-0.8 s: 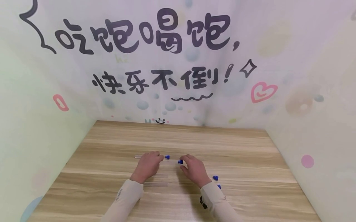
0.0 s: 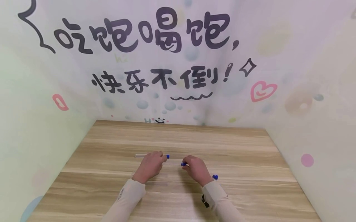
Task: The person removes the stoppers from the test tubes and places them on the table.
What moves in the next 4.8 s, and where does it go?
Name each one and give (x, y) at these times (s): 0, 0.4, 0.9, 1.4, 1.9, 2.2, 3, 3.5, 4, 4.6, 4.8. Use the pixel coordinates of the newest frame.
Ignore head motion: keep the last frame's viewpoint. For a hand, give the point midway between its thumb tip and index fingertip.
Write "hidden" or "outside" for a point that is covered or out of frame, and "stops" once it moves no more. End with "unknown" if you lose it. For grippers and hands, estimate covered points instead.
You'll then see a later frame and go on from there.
clear test tube: (167, 163) (168, 163) (168, 164) (167, 165) (167, 165) (167, 163) (167, 161) (160, 161) (153, 162) stops
blue stopper: (184, 164) (184, 165) (184, 166) (184, 167) (184, 167) (185, 165) (188, 161) (199, 159) (211, 161) (214, 165) (214, 166)
left hand: (163, 161) (164, 161) (163, 162) (163, 162) (164, 162) (164, 161) (162, 160) (156, 160) (149, 160) (147, 162) (146, 162)
right hand: (182, 165) (182, 166) (184, 168) (184, 168) (184, 169) (185, 166) (187, 162) (198, 160) (209, 162) (213, 166) (213, 167)

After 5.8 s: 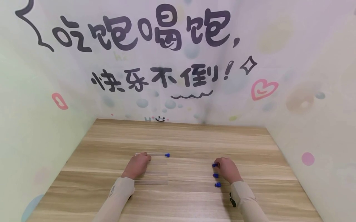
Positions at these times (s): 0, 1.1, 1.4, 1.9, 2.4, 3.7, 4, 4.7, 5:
clear test tube: (152, 155) (152, 155) (152, 155) (152, 155) (152, 155) (152, 153) (154, 153) (161, 154) (164, 154)
blue stopper: (167, 155) (167, 155) (167, 155) (167, 155) (167, 155) (167, 155) (170, 155) (178, 156) (181, 156)
left hand: (147, 161) (149, 157) (151, 154) (150, 152) (149, 153) (147, 154) (150, 153) (156, 154) (160, 155)
right hand: (214, 167) (206, 157) (201, 155) (194, 156) (188, 158) (181, 160) stops

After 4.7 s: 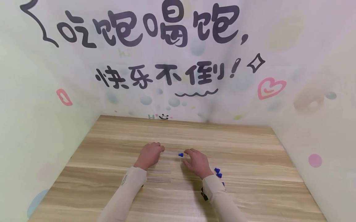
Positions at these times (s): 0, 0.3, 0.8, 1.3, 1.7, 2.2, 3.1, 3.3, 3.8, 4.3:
clear test tube: (166, 153) (169, 154) (173, 155) (178, 154) stops
blue stopper: (181, 155) (184, 155) (189, 156) (194, 155) stops
left hand: (160, 152) (163, 153) (166, 153) (171, 152) (172, 153) (172, 154) (171, 154) stops
right hand: (183, 157) (184, 157) (188, 158) (193, 157) stops

